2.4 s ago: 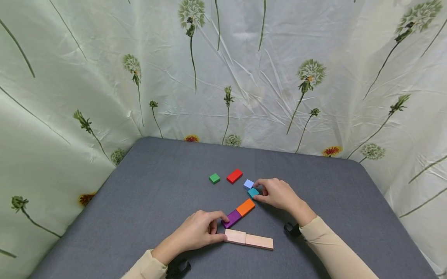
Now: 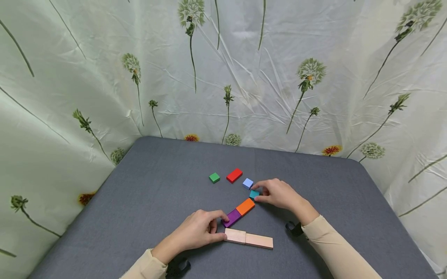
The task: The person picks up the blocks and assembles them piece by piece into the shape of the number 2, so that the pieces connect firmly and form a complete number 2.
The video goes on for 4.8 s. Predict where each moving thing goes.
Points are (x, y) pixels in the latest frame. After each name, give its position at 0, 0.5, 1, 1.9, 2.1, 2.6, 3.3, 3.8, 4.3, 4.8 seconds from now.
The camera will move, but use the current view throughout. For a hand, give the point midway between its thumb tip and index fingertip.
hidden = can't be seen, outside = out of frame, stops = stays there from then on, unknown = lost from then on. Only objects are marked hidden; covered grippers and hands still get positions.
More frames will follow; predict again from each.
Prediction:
right hand: (252, 196) (252, 196) (252, 196) (251, 190) (250, 188) (247, 184) (246, 184) (248, 184) (251, 184) (254, 184)

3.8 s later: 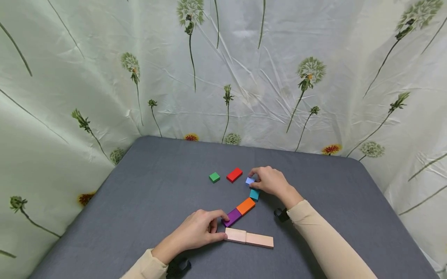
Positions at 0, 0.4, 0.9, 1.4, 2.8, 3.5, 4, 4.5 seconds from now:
right hand: (248, 184) (251, 183) (254, 183) (254, 184) (254, 187) (254, 186) (260, 186) (266, 186)

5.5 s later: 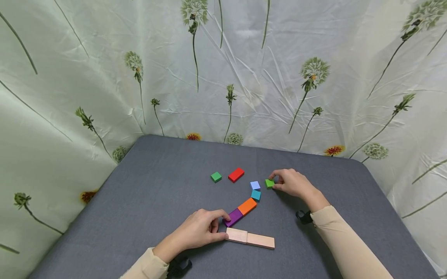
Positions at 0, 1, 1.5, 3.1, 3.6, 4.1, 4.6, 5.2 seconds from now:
lime green square block: (270, 184) (262, 177) (257, 177) (250, 177) stops
right hand: (271, 185) (262, 178) (258, 177) (251, 176) stops

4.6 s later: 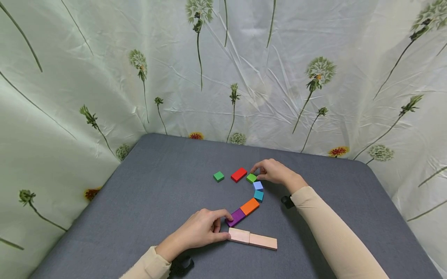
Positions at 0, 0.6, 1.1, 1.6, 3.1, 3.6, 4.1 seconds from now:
right hand: (253, 177) (253, 176) (252, 175) (245, 173) (236, 174) stops

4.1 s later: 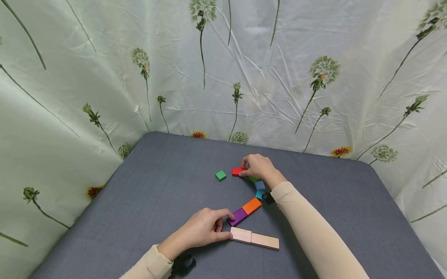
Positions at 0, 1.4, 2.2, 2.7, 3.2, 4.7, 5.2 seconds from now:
right hand: (240, 174) (241, 174) (240, 174) (232, 173) (223, 176) stops

